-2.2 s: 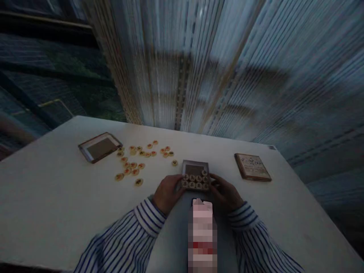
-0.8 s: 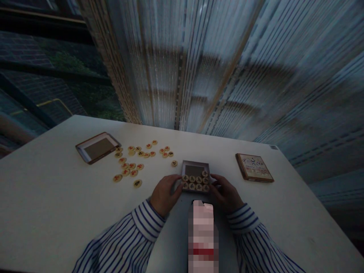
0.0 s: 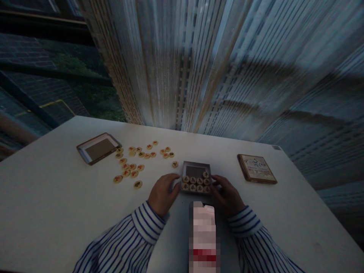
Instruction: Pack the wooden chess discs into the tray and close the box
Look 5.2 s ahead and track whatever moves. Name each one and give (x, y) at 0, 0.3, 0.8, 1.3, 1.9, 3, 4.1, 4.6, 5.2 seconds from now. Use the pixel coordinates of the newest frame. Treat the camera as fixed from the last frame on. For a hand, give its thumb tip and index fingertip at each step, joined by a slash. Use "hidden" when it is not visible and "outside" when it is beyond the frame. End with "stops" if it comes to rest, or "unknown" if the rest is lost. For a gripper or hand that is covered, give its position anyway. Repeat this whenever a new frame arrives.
round wooden chess disc with dark character: (175, 165) (175, 165) (175, 164) (175, 164) (175, 164) (179, 167) (187, 174) (198, 181) (197, 185)
left hand: (178, 183)/(179, 178) (178, 182)/(179, 178) (176, 172)/(177, 164) (175, 167)/(172, 160) (177, 166)/(175, 159) (183, 171)/(177, 163) (190, 180)/(185, 171) (195, 188)/(196, 176) (197, 191)/(196, 183)
right hand: (212, 187)/(210, 177) (212, 186)/(210, 177) (204, 182)/(203, 171) (209, 182)/(206, 175) (208, 183)/(206, 176) (210, 183)/(208, 176) (212, 184)/(208, 177) (206, 189)/(201, 183) (202, 191)/(200, 185)

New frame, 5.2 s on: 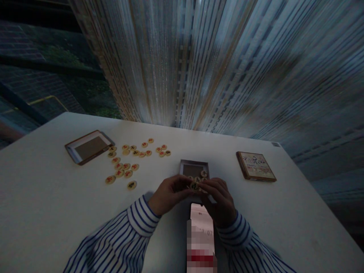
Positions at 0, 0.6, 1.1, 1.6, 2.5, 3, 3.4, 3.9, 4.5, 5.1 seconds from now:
round wooden chess disc with dark character: (195, 186) (195, 184) (210, 178) (208, 169) (199, 170) (197, 171) (197, 171) (197, 172) hidden hidden
left hand: (194, 192)/(193, 183) (193, 190)/(195, 185) (178, 172)/(179, 171) (177, 171)/(178, 169) (178, 174)/(180, 171) stops
right hand: (199, 191)/(198, 186) (196, 193)/(196, 185) (211, 183)/(209, 173) (208, 174)/(206, 171) (198, 174)/(196, 172) (197, 173)/(196, 174) (196, 174)/(196, 175) (197, 175)/(195, 174) stops

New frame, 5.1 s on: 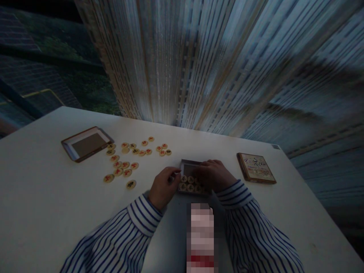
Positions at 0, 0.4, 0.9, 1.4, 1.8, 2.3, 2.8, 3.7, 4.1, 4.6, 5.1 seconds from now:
round wooden chess disc with dark character: (136, 151) (136, 151) (136, 151) (136, 151) (136, 151) (136, 151) (136, 151) (136, 149) (136, 148) (140, 148) (153, 158)
left hand: (179, 175)/(181, 172) (179, 175)/(181, 172) (180, 178)/(182, 172) (179, 178)/(182, 173) (179, 177)/(182, 172) (166, 181)/(170, 175) (136, 166)/(140, 158) (134, 153)/(140, 145) (135, 152)/(140, 146) (139, 153)/(143, 145) (152, 163)/(155, 154)
right hand: (197, 175)/(193, 173) (208, 163)/(205, 162) (210, 165)/(208, 166) (210, 166)/(207, 166) (208, 164)/(209, 166) (193, 168)/(193, 169) (181, 168)/(180, 169) (180, 170)/(178, 169) (180, 171)/(178, 169) (182, 172)/(179, 171) (186, 175)/(184, 177)

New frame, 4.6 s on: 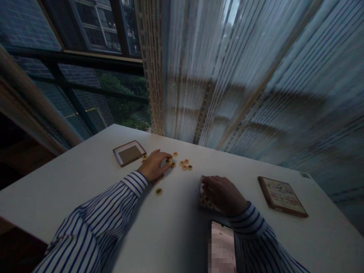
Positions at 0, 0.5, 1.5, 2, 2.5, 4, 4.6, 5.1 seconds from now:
round wooden chess disc with dark character: (169, 161) (182, 171) (212, 196) (215, 198) (213, 199) (219, 197) (220, 190) (218, 185)
left hand: (169, 165)/(172, 159) (182, 174)/(185, 167) (210, 202)/(217, 196) (211, 202)/(212, 194) (210, 205)/(210, 196) (199, 192)/(199, 190) stops
right hand: (205, 187)/(201, 185) (209, 189)/(207, 192) (215, 198)/(209, 200) (218, 199)/(212, 202) (217, 203)/(211, 196) (219, 202)/(218, 195) (220, 195)/(218, 190) (217, 188)/(215, 184)

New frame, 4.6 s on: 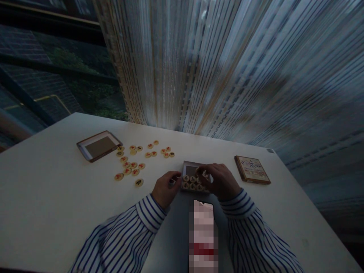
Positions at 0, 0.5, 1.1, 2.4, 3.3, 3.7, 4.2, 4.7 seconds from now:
round wooden chess disc with dark character: (200, 172) (198, 168) (193, 172) stops
left hand: (180, 179)/(182, 176) (180, 179)/(181, 175) (180, 180)/(182, 176) (179, 180)/(181, 177) (179, 180)/(181, 178) (180, 180)/(182, 178) (182, 184)/(182, 177) (183, 190)/(185, 178)
right hand: (200, 177)/(199, 172) (198, 171)/(196, 168) (195, 175)/(193, 171) (194, 174)/(193, 171) (193, 173)/(192, 173) (194, 174)/(191, 172) (206, 167)/(202, 164) (214, 182)/(211, 175)

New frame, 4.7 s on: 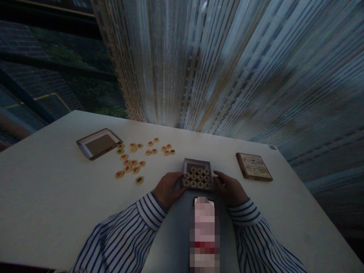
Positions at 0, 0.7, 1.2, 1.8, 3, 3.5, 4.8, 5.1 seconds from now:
left hand: (183, 188)/(186, 176) (182, 186)/(184, 175) (182, 183)/(183, 175) (174, 180)/(177, 173) (171, 184)/(174, 177) (169, 186)/(172, 181) (167, 190)/(171, 186) (166, 191)/(169, 189)

